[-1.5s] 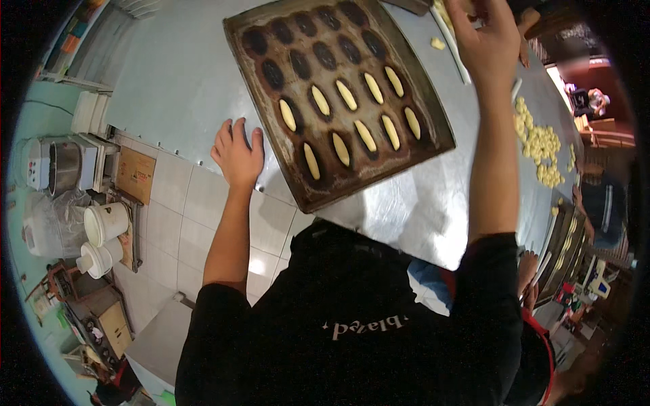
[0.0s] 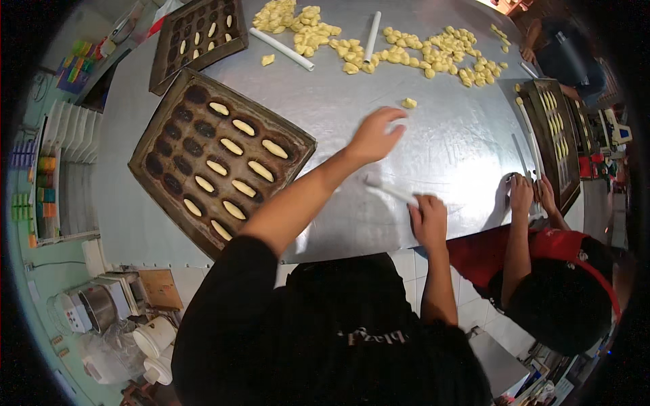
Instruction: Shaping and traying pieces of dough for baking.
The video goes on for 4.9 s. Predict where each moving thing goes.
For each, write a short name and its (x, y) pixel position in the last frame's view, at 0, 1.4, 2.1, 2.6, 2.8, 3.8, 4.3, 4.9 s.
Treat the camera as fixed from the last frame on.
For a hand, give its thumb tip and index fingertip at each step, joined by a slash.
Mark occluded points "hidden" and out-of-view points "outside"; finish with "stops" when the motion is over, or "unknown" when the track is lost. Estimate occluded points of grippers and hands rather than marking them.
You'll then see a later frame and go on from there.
white rolling pin: (398, 194) (392, 177) (396, 114) stops
pale yellow dough piece: (409, 103) (392, 191) (391, 194) (391, 202) (391, 205) (380, 203) (244, 151) (212, 119)
left hand: (401, 129)/(404, 117) (383, 157)/(373, 129) (385, 178)/(387, 168) (390, 206)/(395, 172) (379, 238)/(385, 204) (275, 272)/(290, 256) (198, 226)/(180, 223) (203, 223)/(184, 219)
right hand: (412, 207)/(415, 197) (392, 148)/(417, 126) (397, 176)/(395, 165) (387, 190)/(403, 166) (378, 230)/(397, 202) (380, 179)/(379, 165) (279, 134)/(262, 126) (220, 122)/(224, 110)

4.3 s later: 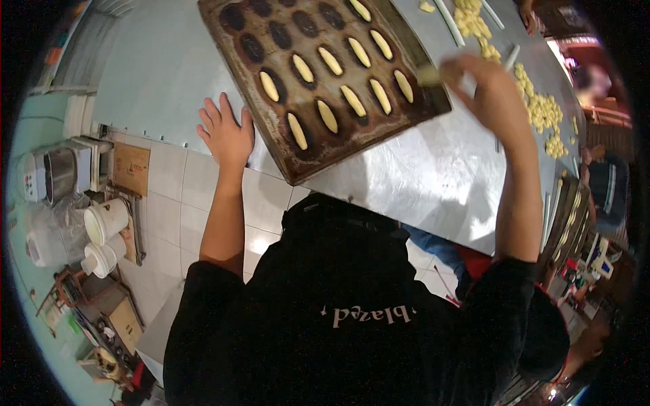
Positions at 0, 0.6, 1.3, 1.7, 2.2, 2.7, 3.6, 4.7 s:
white rolling pin: (509, 65) (509, 65) (474, 157) (477, 209) (462, 203) (450, 168) (493, 107) (493, 107)
pale yellow dough piece: (431, 75) (339, 10) (333, 10) stops
pale yellow dough piece: (427, 6) (427, 6) (433, 6) (468, 22) (467, 199) (453, 188) (454, 185) hidden
left hand: (244, 110)/(221, 96) (254, 109)/(230, 94) (419, 11)/(423, 5) (458, 26)/(461, 19) (447, 202)/(464, 186) (460, 147)/(468, 126) (438, 191)/(440, 188) (372, 191)/(378, 185)
right hand: (452, 84)/(446, 66) (338, 18)/(347, 10) (469, 193)/(476, 187) (456, 237)/(458, 230) (459, 217)/(463, 207) (473, 149)/(498, 147) (447, 193)/(447, 187) (432, 157)/(460, 148)

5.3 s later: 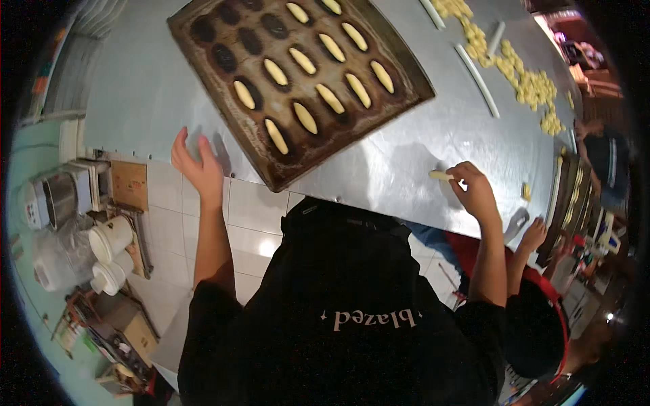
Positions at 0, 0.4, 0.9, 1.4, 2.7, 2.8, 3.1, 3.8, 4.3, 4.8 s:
white rolling pin: (478, 79) (478, 79) (478, 79) (478, 79) (441, 193) (437, 189) (431, 161) (440, 145) hidden hidden
pale yellow dough piece: (442, 176) outside (277, 24) stops
pale yellow dough piece: hidden hidden hidden hidden (452, 175) (450, 178) (441, 175) (442, 169) (442, 166) (438, 174)
left hand: (209, 139)/(185, 129) (219, 121)/(201, 116) (218, 127)/(199, 121) (208, 129)/(190, 123) (439, 197)/(458, 173) (432, 195)/(451, 172) (443, 150)/(449, 127) (413, 196)/(419, 165) (451, 158)/(453, 152) (420, 196)/(439, 170)

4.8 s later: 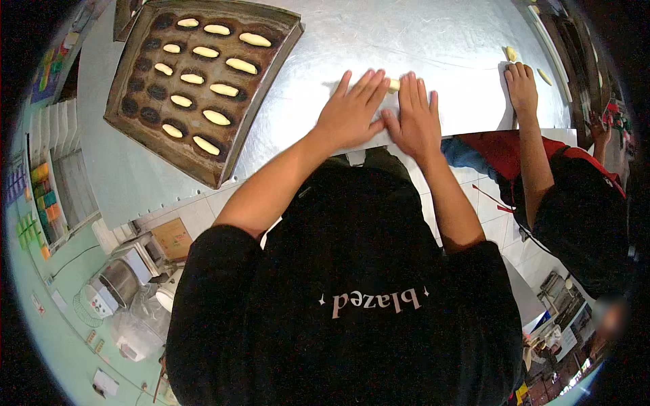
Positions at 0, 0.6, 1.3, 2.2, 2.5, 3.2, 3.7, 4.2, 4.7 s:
white rolling pin: hidden hidden outside outside outside (423, 127) (454, 73) (387, 89) (384, 65)
pale yellow dough piece: (393, 85) (389, 86) (383, 86) (155, 94) stops
pale yellow dough piece: hidden hidden hidden hidden hidden hidden (383, 34) (387, 75) (387, 68)
left hand: (383, 118)/(385, 80) (314, 153)/(307, 128) (161, 183)/(158, 174) (183, 153)/(169, 155) (171, 163)/(161, 163) outside (378, 40)/(385, 20) (378, 97)/(379, 71) (374, 52)/(366, 26)
right hand: (385, 111)/(405, 77) (354, 129)/(373, 92) (393, 87)/(381, 77) (174, 76)/(169, 65) outside (429, 169)/(429, 156) (449, 115)/(444, 102) (392, 100)/(398, 71) (385, 51)/(407, 22)

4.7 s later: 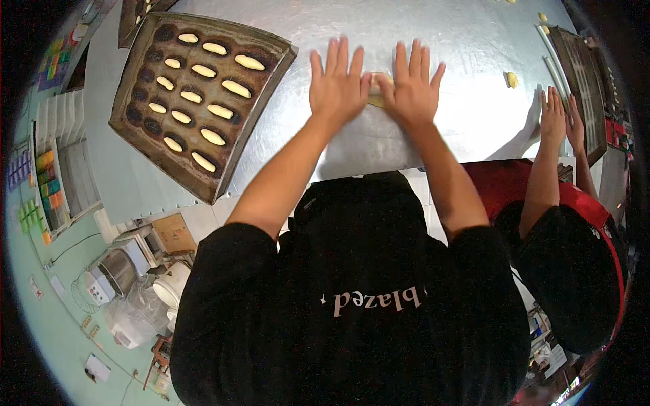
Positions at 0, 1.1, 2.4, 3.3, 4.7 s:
white rolling pin: (376, 88) outside outside outside (410, 92)
pale yellow dough piece: (377, 93) hidden (362, 110) (146, 132) (149, 130)
left hand: (365, 76)/(358, 49) (378, 167)/(372, 108) (177, 204)/(167, 196) (183, 159)/(170, 163) (368, 36)/(371, 20)
right hand: (375, 76)/(399, 45) (367, 133)/(384, 100) (385, 108)/(374, 95) (161, 127)/(162, 116) (422, 124)/(432, 114)

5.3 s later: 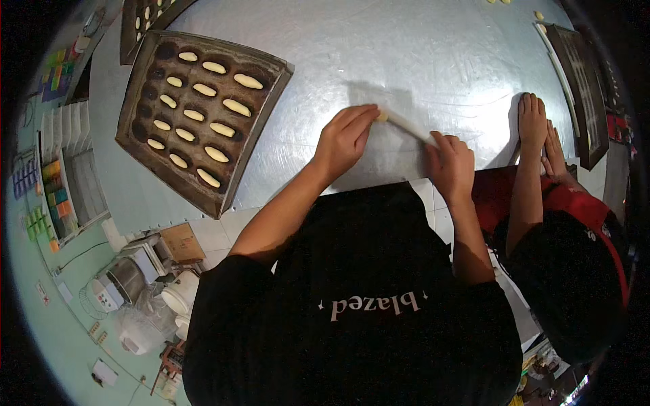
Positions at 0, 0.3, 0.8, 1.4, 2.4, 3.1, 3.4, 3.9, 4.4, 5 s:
white rolling pin: (409, 127) (430, 117) (386, 94) (386, 69) hidden hidden outside outside outside (332, 41)
pale yellow dough piece: (381, 115) (392, 113) (390, 105) (389, 105) hidden (369, 112) (372, 113) (235, 69) (148, 62) (147, 54)
left hand: (370, 126)/(378, 114) (375, 133)/(378, 119) (376, 77)/(367, 52) (364, 141)/(363, 119) (374, 183)/(367, 143) (306, 201)/(296, 172) (201, 213)/(180, 205) (191, 175)/(174, 177) (196, 177)/(177, 178) (234, 25)/(233, 11)
right hand: (430, 147)/(434, 133) (442, 146)/(447, 133) (385, 76)/(409, 47) (419, 96)/(409, 77) (371, 125)/(395, 88) (361, 91)/(359, 72) (393, 112)/(381, 102) (92, 29)/(93, 20) (183, 41)/(182, 36) (353, 51)/(355, 38)

